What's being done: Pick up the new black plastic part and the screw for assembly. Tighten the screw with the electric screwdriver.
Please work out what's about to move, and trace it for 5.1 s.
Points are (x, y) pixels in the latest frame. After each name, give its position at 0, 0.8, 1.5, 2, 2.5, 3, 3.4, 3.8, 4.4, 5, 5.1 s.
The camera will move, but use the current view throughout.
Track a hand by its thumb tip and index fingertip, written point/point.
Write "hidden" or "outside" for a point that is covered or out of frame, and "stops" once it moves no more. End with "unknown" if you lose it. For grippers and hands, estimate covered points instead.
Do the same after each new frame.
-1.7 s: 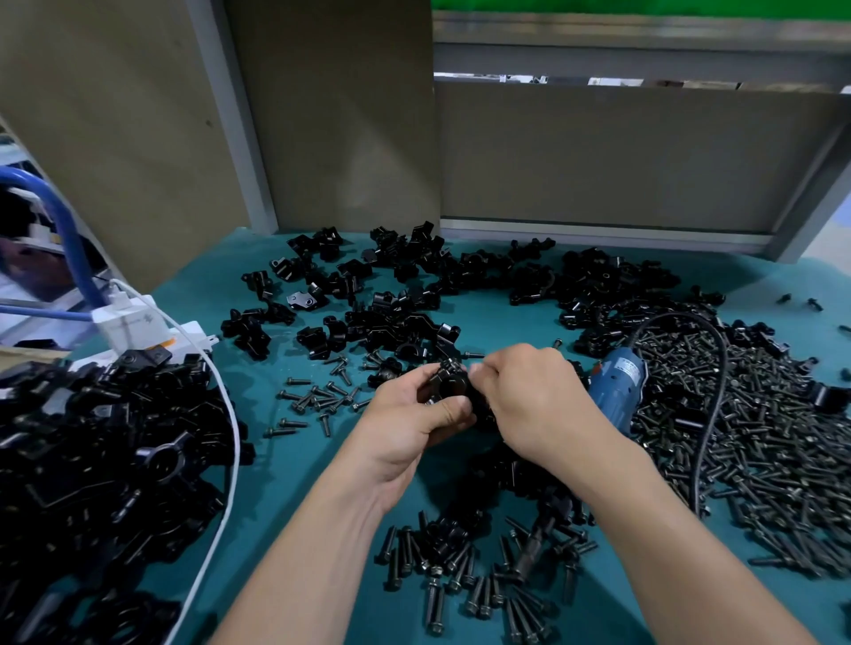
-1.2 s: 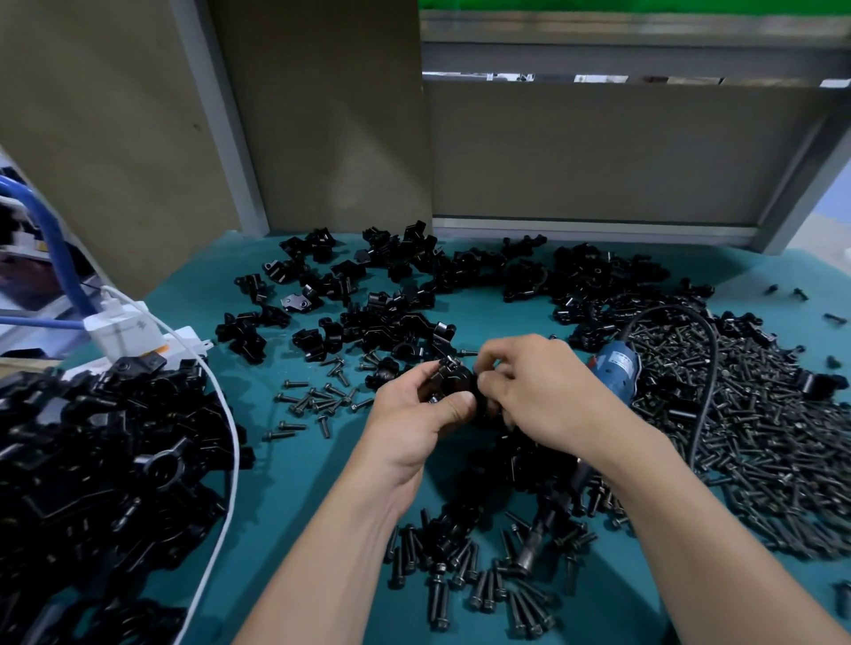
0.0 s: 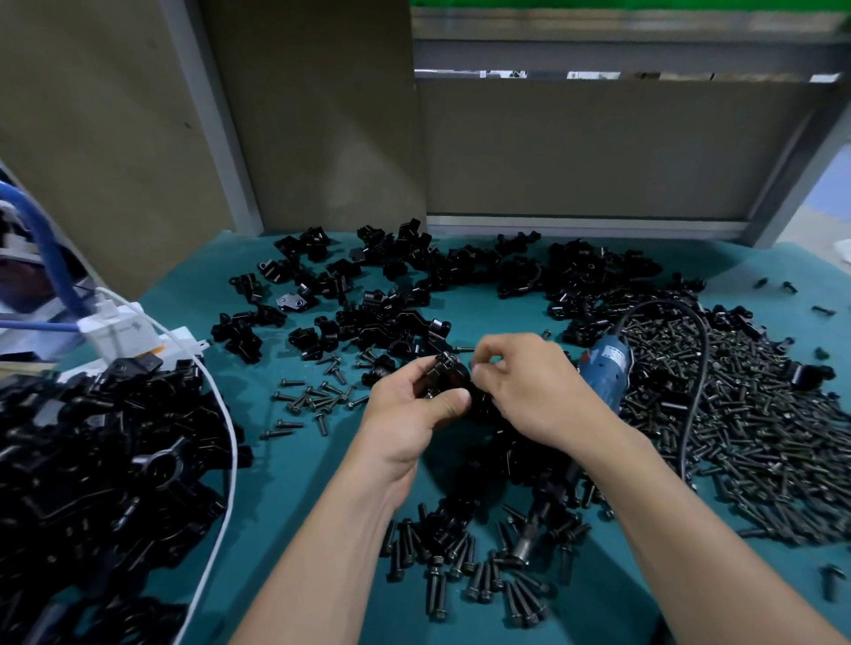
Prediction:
blue electric screwdriver: (597, 392) (587, 411) (590, 401) (606, 326) (634, 300) (635, 296) (630, 295) (628, 301) (652, 295) (644, 301) (639, 304)
black plastic clamp assembly: (447, 379) (445, 374) (448, 382) (454, 383) (457, 390) (457, 394) (458, 393) (456, 396) (475, 407) (461, 405) (457, 406)
left hand: (468, 401)/(458, 365) (466, 382)/(465, 374) (472, 391)/(459, 369) (480, 403)/(471, 376) (477, 414)/(481, 383) (478, 421)/(481, 387) (478, 419)/(481, 379) (480, 418)/(477, 375) (481, 402)/(502, 395) (457, 405)/(483, 392) (454, 404)/(479, 391)
right hand: (473, 365)/(483, 389) (564, 401)/(622, 437) (564, 411)/(580, 411) (562, 290)/(571, 299) (586, 286)/(608, 279) (577, 289)/(604, 283) (572, 289)/(601, 282) (572, 293)/(603, 286) (614, 277)/(621, 258) (611, 288)/(622, 261) (607, 290)/(618, 264)

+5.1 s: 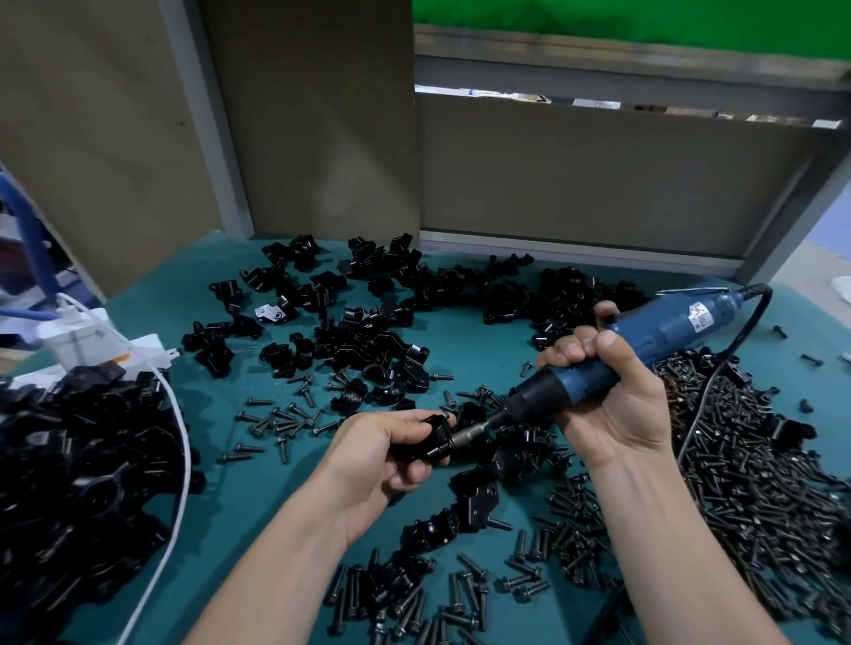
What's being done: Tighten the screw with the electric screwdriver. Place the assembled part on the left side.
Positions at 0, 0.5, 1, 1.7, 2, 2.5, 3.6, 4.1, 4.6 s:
blue electric screwdriver: (614, 356) (634, 366) (617, 361) (606, 367) (604, 367) (597, 373) (534, 400) (446, 413) (439, 424)
black plastic clamp assembly: (425, 440) (393, 451) (435, 427) (426, 434) (426, 436) (423, 436) (375, 527) (168, 476) outside
left hand: (422, 438)/(449, 426) (390, 447)/(420, 435) (449, 431)/(441, 411) (449, 438)/(437, 410) (451, 439)/(431, 409) (450, 441)/(444, 419) (380, 494)/(400, 523) (186, 478)/(176, 446) outside/(1, 474)
right hand: (585, 336)/(598, 310) (616, 325)/(625, 320) (576, 331)/(602, 330) (563, 338)/(586, 339) (559, 338)/(582, 338) (558, 343)/(578, 346) (527, 364)/(519, 363) (422, 392)/(462, 381) outside

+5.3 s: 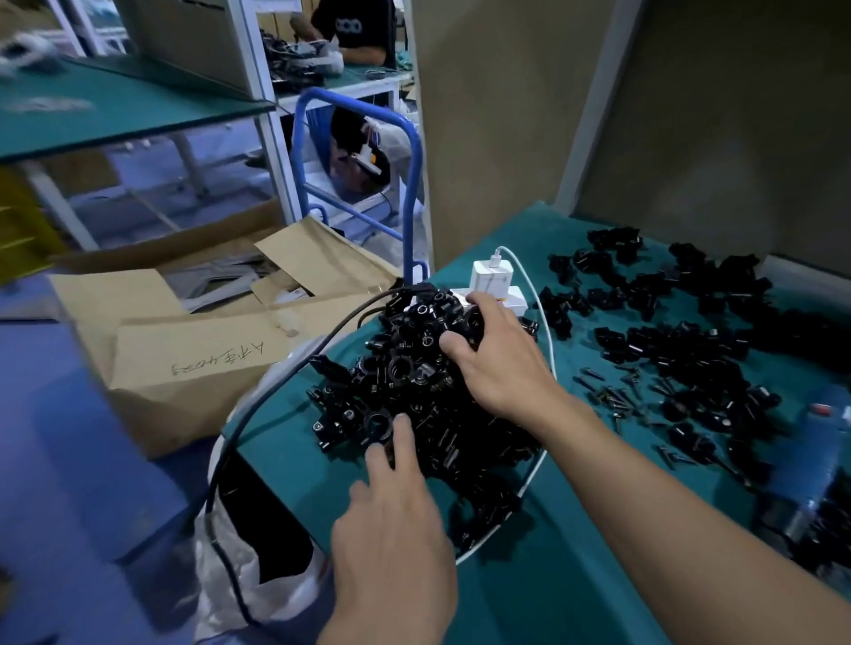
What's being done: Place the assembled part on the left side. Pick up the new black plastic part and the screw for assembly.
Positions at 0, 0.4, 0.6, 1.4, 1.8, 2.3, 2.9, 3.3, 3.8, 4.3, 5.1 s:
black plastic clamp assembly: (465, 327) (487, 324) hidden hidden hidden hidden hidden hidden hidden hidden hidden
black plastic ring clamp: (412, 484) (420, 456) (424, 443) (432, 467) (470, 465) hidden hidden hidden hidden hidden hidden
black plastic clamp half: hidden hidden hidden hidden hidden hidden (700, 330) (733, 299) (813, 463) (828, 504) (728, 453)
left hand: (442, 485)/(391, 392) (417, 441)/(406, 382) (442, 438)/(424, 429) (439, 450)/(438, 459) (483, 440)/(498, 438) (733, 366)/(702, 314) (690, 332)/(694, 311) (751, 298)/(737, 293) (809, 465)/(846, 451) (819, 506)/outside (730, 450)/(747, 446)
right hand: (445, 333)/(468, 293) (474, 313)/(496, 286) (509, 340)/(519, 304) (597, 444)/(584, 423) (623, 465)/(608, 448) (742, 370)/(779, 330) (726, 349)/(708, 335) (793, 357)/(781, 308) (850, 490)/(842, 483) (837, 527)/(849, 516) outside

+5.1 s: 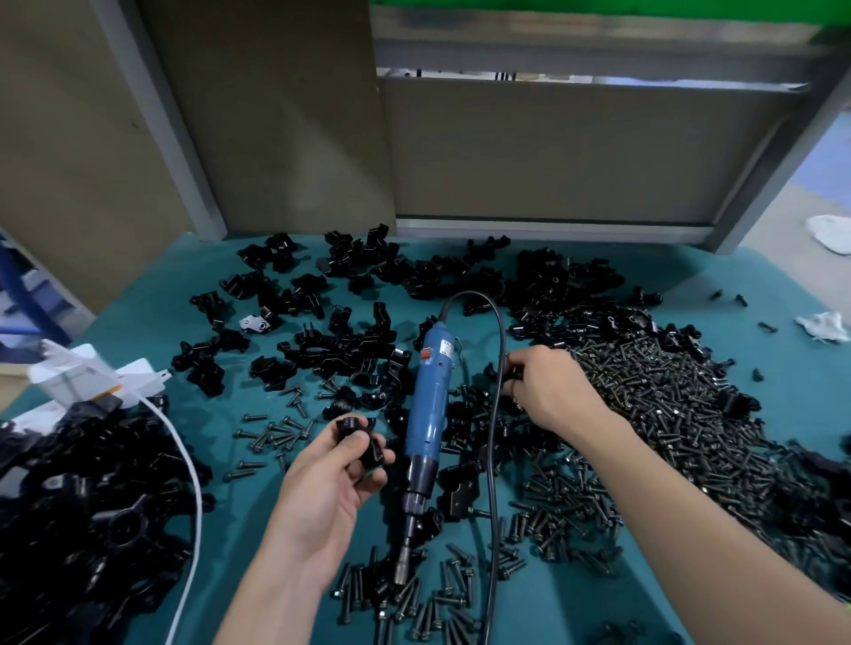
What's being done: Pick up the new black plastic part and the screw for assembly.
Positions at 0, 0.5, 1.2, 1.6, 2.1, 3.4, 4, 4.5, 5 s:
black plastic clamp half: (360, 443) (428, 482) (417, 503) (404, 520) (426, 529) (572, 513) (480, 516) (425, 480) (390, 439)
black plastic clamp cap: (512, 372) (488, 457) (454, 491) (433, 501) (452, 523) (588, 519) (498, 513) (441, 468) (404, 426)
dark metal screw: hidden hidden hidden hidden hidden hidden hidden (502, 470) (420, 431)
left hand: (363, 437)/(371, 427) (449, 491)/(458, 485) (431, 502)/(439, 449) (438, 519)/(434, 471) (436, 521)/(472, 499) (587, 522)/(587, 495) (488, 510)/(507, 486) (446, 483)/(447, 446) (411, 443)/(396, 394)
right hand: (512, 379)/(504, 377) (491, 447)/(476, 452) (457, 470)/(437, 463) (450, 469)/(429, 466) (451, 536)/(459, 516) (567, 545)/(598, 545) (582, 493)/(558, 473) (502, 461)/(504, 453) (420, 426)/(429, 428)

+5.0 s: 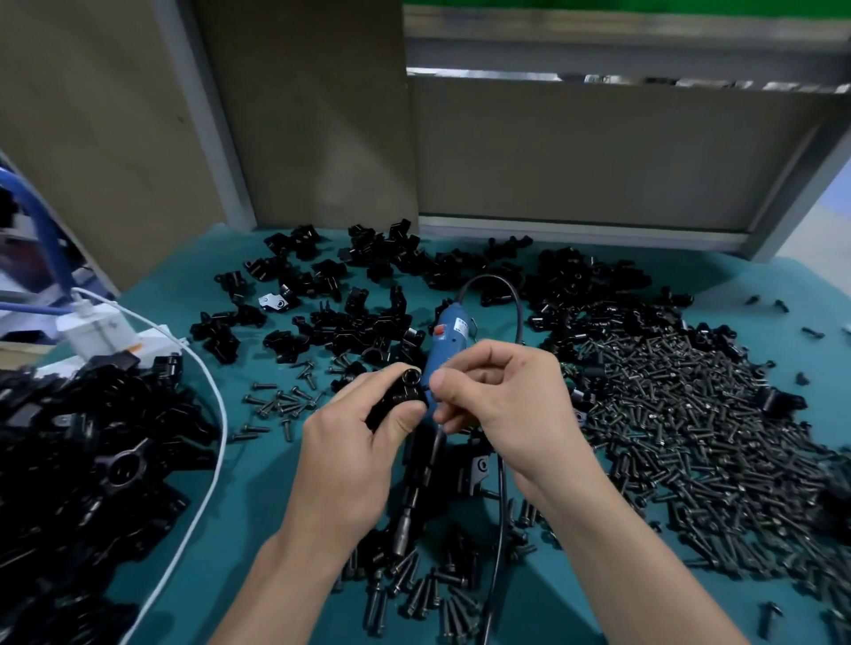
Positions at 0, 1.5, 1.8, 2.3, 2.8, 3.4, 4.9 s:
left hand: (417, 399)/(405, 356) (420, 416)/(430, 384) (435, 417)/(433, 392) (425, 410)/(419, 371) (418, 416)/(421, 379) (422, 402)/(422, 365) (425, 408)/(426, 372)
right hand: (428, 384)/(437, 382) (429, 388)/(434, 423) (431, 388)/(434, 417) (439, 403)/(431, 400) (429, 382)/(424, 404) (422, 381)/(436, 422) (435, 384)/(441, 416)

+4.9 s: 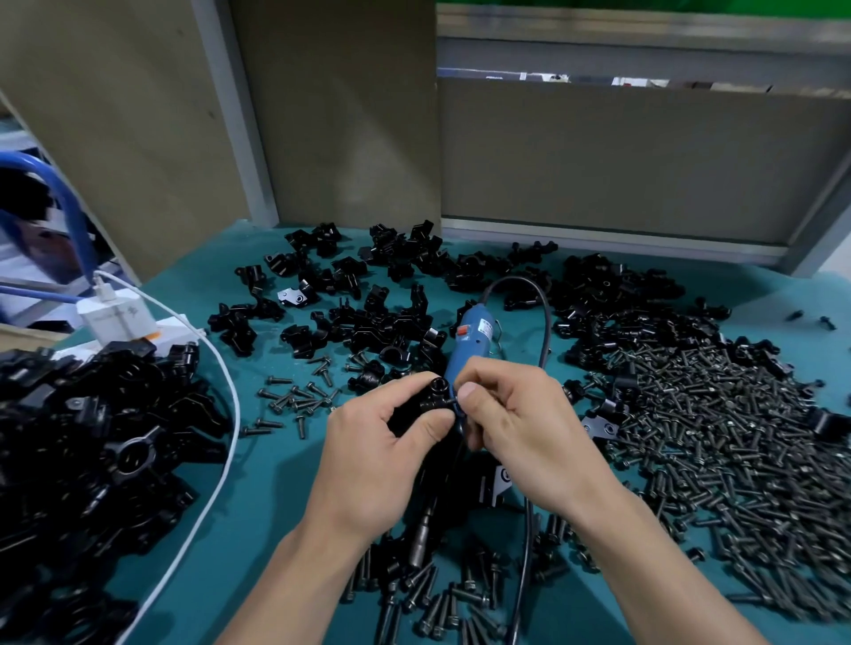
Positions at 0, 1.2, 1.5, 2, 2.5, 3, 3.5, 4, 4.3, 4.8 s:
black plastic clamp half: (423, 406) (383, 387) (378, 393) (377, 389) (376, 388) (408, 396) (415, 402) (416, 404) (414, 412) (410, 412)
black plastic clamp cap: (439, 395) (398, 378) (390, 382) (390, 379) (390, 383) (423, 394) (430, 400) (431, 402) (429, 409) (426, 408)
dark metal screw: hidden hidden hidden hidden (567, 392) (450, 382) (445, 396) (450, 401) (441, 402) (441, 405)
left hand: (448, 409)/(451, 371) (378, 364)/(395, 369) (375, 364)/(398, 374) (401, 382)/(405, 377) (407, 398)/(407, 384) (449, 419)/(445, 389) (456, 434)/(456, 396) (452, 434)/(454, 401) (444, 442)/(447, 404) (439, 440)/(443, 400)
right hand: (460, 384)/(466, 419) (600, 424)/(560, 421) (609, 434)/(567, 426) (599, 440)/(570, 441) (570, 392)/(563, 397) (467, 383)/(463, 387) (449, 396)/(458, 412) (460, 401)/(464, 403) (446, 396)/(454, 416) (448, 399)/(458, 425)

